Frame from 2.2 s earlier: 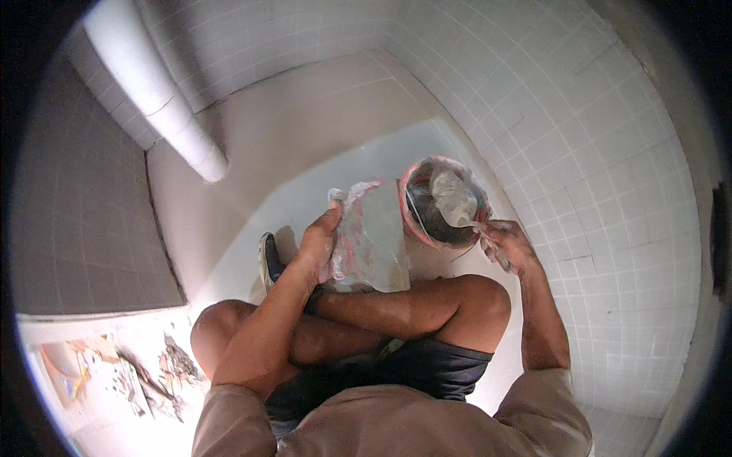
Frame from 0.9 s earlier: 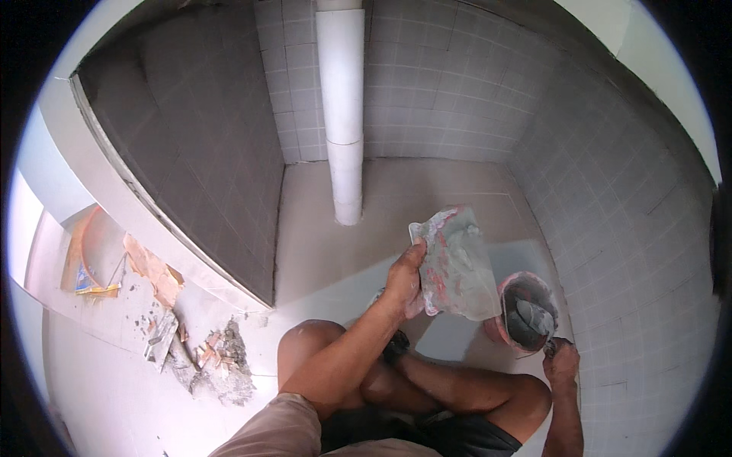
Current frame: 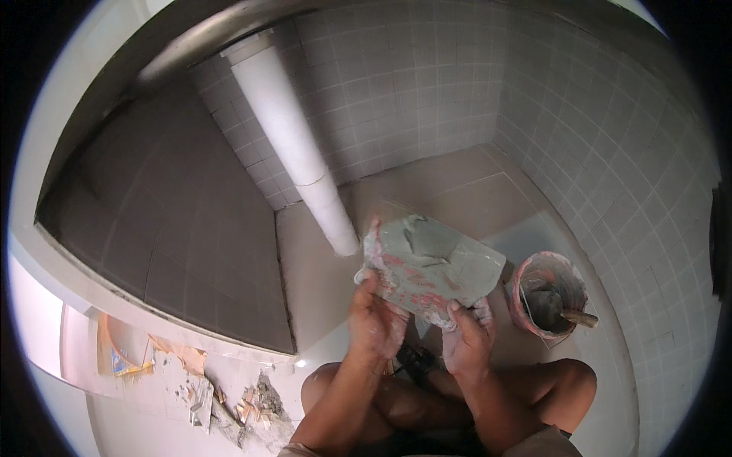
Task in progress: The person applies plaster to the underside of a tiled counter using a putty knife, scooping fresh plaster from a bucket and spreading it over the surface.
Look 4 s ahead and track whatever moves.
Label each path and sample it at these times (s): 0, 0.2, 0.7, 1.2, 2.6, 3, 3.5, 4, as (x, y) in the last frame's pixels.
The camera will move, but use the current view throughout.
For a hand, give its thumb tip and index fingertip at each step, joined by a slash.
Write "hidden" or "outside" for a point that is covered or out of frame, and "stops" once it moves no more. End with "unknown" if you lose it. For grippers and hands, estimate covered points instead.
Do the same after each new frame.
wide plaster-covered putty knife: (431, 267) (438, 246) (473, 161) (481, 28) outside outside outside outside
left hand: (372, 272)/(393, 254) (371, 258)/(394, 243) (391, 261)/(402, 261) (346, 354)/(344, 309) (344, 352)/(342, 307) (346, 350)/(344, 305) (346, 347)/(342, 305) (326, 350)/(318, 336)
right hand: (456, 304)/(458, 278) (468, 289)/(466, 258) (491, 189)/(498, 170) (498, 46)/(494, 39) outside outside outside outside

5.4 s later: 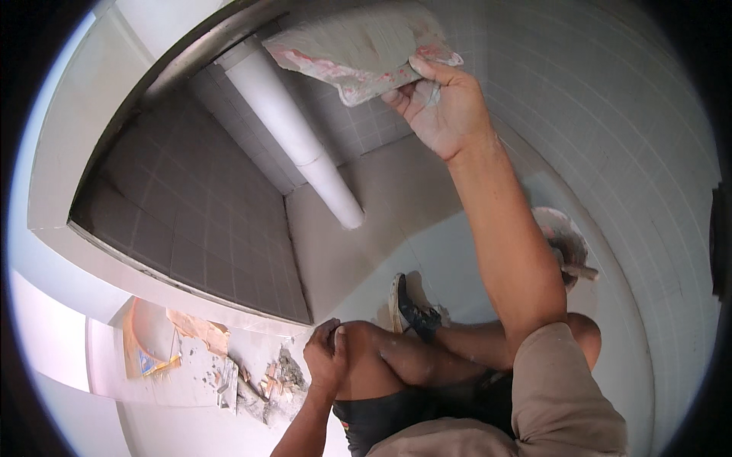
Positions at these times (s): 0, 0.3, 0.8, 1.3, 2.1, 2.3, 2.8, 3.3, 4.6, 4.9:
wide plaster-covered putty knife: (364, 48) (337, 24) (418, 4) (546, 44) (519, 18) (563, 34) (503, 1) outside (373, 0) (325, 12)
right hand: (415, 60)/(403, 49) (403, 25)/(384, 10) (499, 25)/(473, 6) (590, 77)/(575, 55) (507, 25)/(521, 19) (543, 38)/(555, 35) (481, 1)/outside outside (341, 13)/(346, 13) (280, 52)/(297, 30)

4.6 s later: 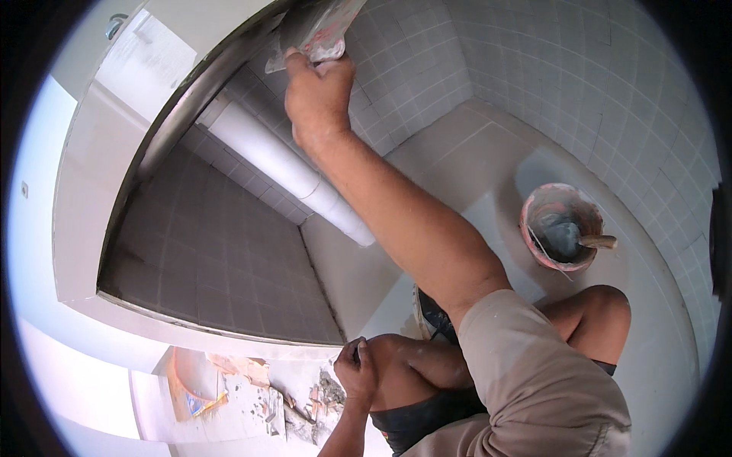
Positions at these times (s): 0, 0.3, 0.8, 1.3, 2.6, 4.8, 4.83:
wide plaster-covered putty knife: (316, 30) (268, 61) (228, 147) (324, 37) (306, 39) outside outside
right hand: (290, 52)/(295, 50) (240, 111)/(250, 85) (240, 214)/(240, 181) (371, 18)/(364, 16) (289, 41)/(298, 30) unknown

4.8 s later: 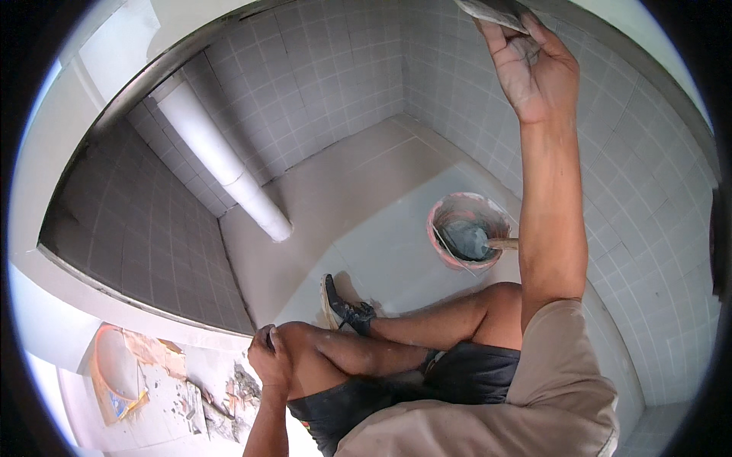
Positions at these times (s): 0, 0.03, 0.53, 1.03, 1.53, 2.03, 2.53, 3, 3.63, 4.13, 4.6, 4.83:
wide plaster-covered putty knife: (494, 10) (498, 11) (577, 44) (681, 147) hidden (692, 335) (644, 104) (597, 62) (641, 147) (512, 49) (562, 64) (502, 34)
right hand: (527, 16)/outside (534, 18)/outside (622, 59)/(606, 26) unknown

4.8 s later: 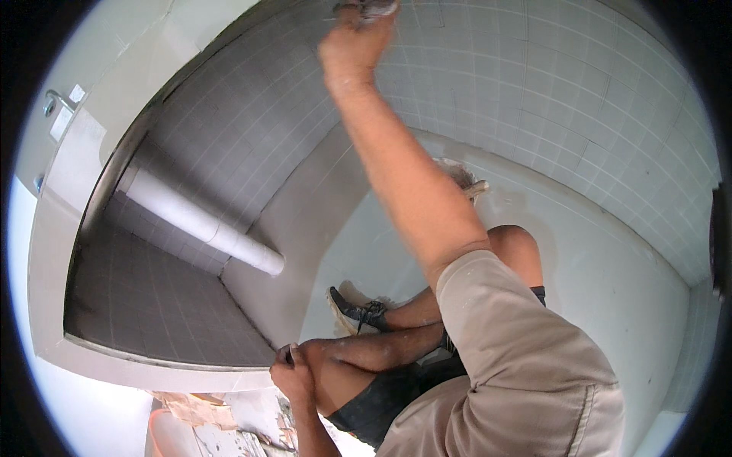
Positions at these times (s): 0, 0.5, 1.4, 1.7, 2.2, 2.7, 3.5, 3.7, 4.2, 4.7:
wide plaster-covered putty knife: (368, 8) (196, 98) (289, 27) (312, 6) (400, 36) outside (585, 27) (503, 152) (389, 195) (367, 211)
left hand: (295, 346)/(293, 348) (296, 347)/(295, 349) (297, 345)/(298, 347) (299, 343)/(298, 346) (300, 347)/(297, 348) (295, 335)/(296, 342) (302, 328)/(299, 326) (386, 259)/(378, 249) (390, 228)/(391, 231) (336, 241)/(350, 229)
right hand: (346, 8)/outside (165, 157)/(204, 95) (309, 24)/(306, 21) (341, 2)/outside (433, 50)/(425, 32) outside (614, 80)/(592, 51) (538, 167)/(535, 159) (403, 204)/(403, 198) (475, 203)/(477, 187)

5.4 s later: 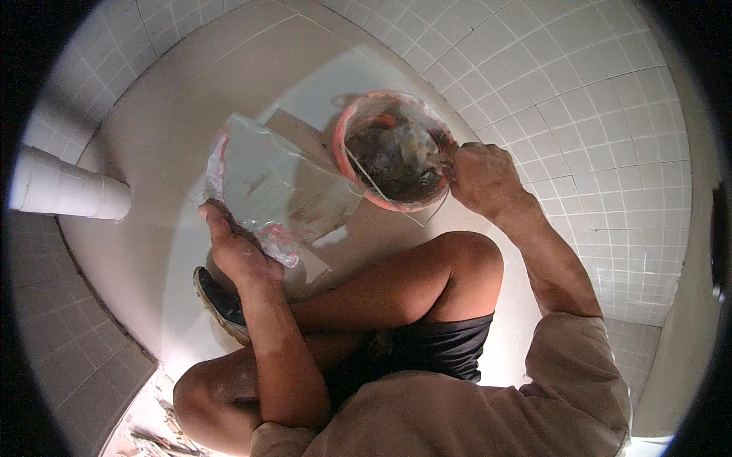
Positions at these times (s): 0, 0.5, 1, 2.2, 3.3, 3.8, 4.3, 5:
wide plaster-covered putty knife: (277, 189) (290, 188) (319, 199) (248, 189) hidden (709, 252) hidden hidden
wooden-handled trowel: (432, 159) (403, 166) (427, 169) (372, 185) (176, 163) stops
left hand: (205, 204)/(231, 175) (213, 194)/(243, 171) (241, 179)/(272, 171) (158, 238)/(188, 192) (27, 271)/(34, 255) (39, 293)/(46, 281) (40, 292)/(49, 281) (44, 291)/(52, 282)
right hand: (448, 175)/(452, 159) (410, 176)/(415, 169) (476, 198)/(459, 193) (376, 253)/(381, 206) unknown

